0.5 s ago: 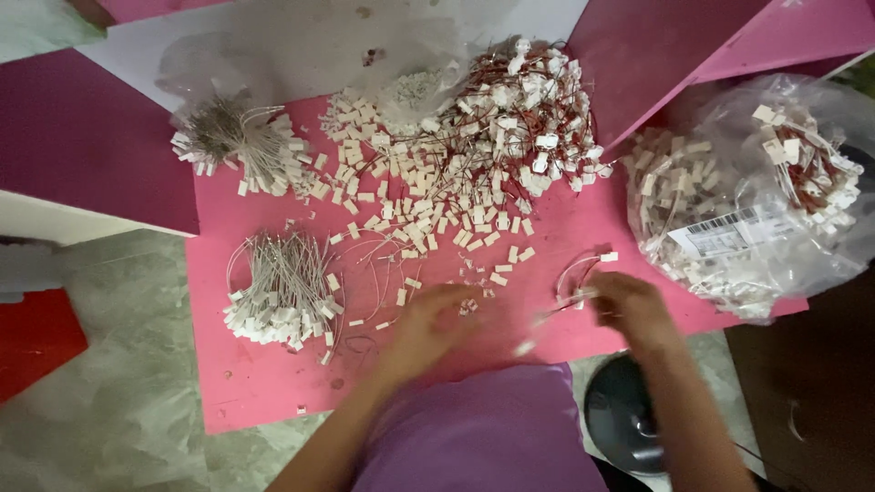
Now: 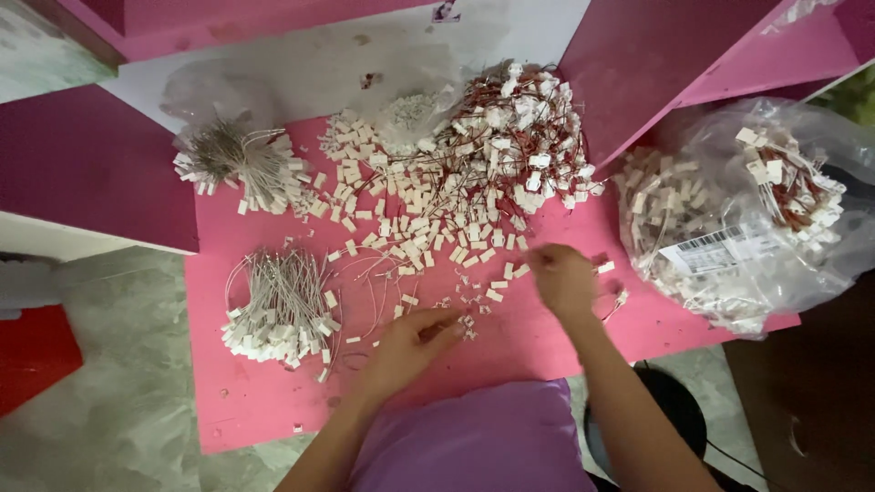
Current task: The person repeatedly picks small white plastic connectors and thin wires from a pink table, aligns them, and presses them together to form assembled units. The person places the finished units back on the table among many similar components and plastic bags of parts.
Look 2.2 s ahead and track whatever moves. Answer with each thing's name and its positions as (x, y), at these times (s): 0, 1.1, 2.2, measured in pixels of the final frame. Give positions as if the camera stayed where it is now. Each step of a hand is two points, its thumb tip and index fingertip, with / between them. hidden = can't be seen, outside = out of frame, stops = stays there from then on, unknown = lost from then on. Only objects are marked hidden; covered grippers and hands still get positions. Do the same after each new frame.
red wire with white connector: (526, 246) (446, 301) (468, 292)
tiny white plastic piece: (462, 323) (441, 281) (459, 298)
left hand: (459, 331)/(462, 313) (441, 280)/(448, 281) (454, 300)/(463, 301)
right hand: (529, 253)/(530, 257) (454, 296)/(440, 305) (477, 277)/(468, 286)

